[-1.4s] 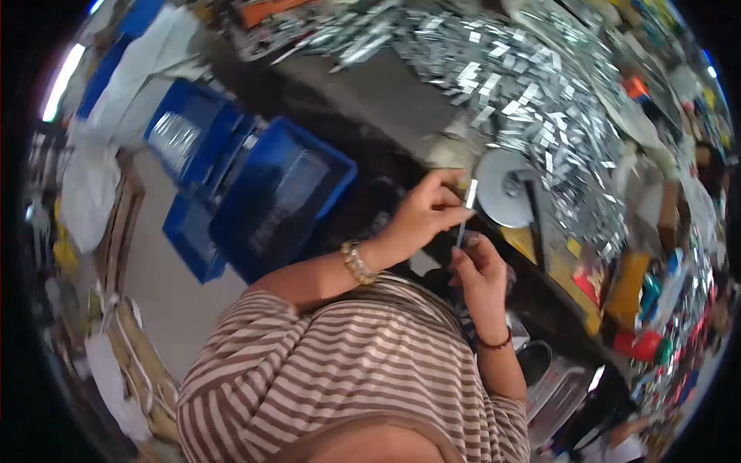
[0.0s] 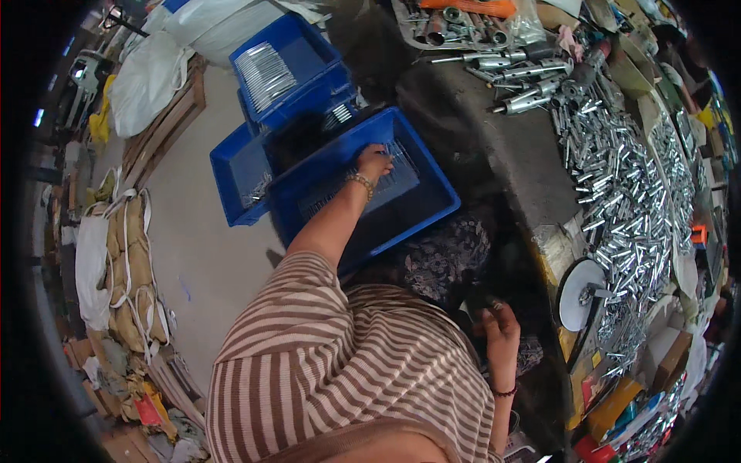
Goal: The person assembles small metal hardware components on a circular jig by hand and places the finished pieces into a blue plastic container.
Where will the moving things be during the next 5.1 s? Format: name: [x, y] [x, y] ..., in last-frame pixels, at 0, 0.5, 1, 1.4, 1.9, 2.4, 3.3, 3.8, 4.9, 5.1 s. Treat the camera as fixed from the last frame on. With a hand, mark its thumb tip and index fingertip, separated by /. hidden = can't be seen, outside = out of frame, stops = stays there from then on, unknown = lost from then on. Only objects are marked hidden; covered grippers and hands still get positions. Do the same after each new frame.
short silver metal sleeve: hidden hidden hidden hidden [565, 207] [561, 288] [564, 292] [561, 291] stops
thin metal rod: hidden hidden hidden hidden hidden [614, 346] [567, 307] [567, 308] stops
left hand: [389, 157]/[385, 148] [396, 149]/[391, 141] [418, 99]/[420, 106] [573, 199]/[580, 185] [557, 209]/[568, 191] [555, 283]/[568, 282] [558, 286]/[566, 283] [556, 283]/[562, 281] stops
right hand: [485, 313]/[485, 303] [486, 316]/[485, 308] [474, 312]/[475, 303] [493, 325]/[496, 316] [595, 358]/[599, 355] [604, 348]/[610, 348] [562, 323]/[570, 319] [568, 321]/[574, 321] [598, 342]/[601, 345] [597, 342]/[602, 346]

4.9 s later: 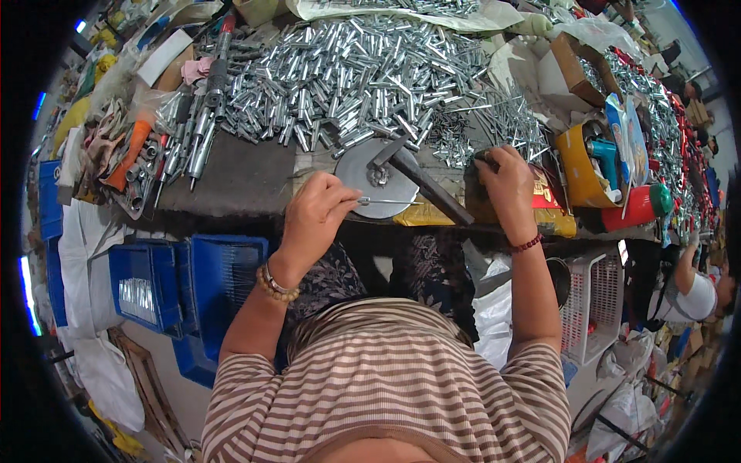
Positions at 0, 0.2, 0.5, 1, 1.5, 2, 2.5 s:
right hand: [481, 163]/[489, 160] [483, 164]/[492, 159] [490, 167]/[496, 159] [481, 162]/[489, 159] [385, 202]/[391, 191] [384, 197]/[391, 190] [417, 190]/[414, 173]

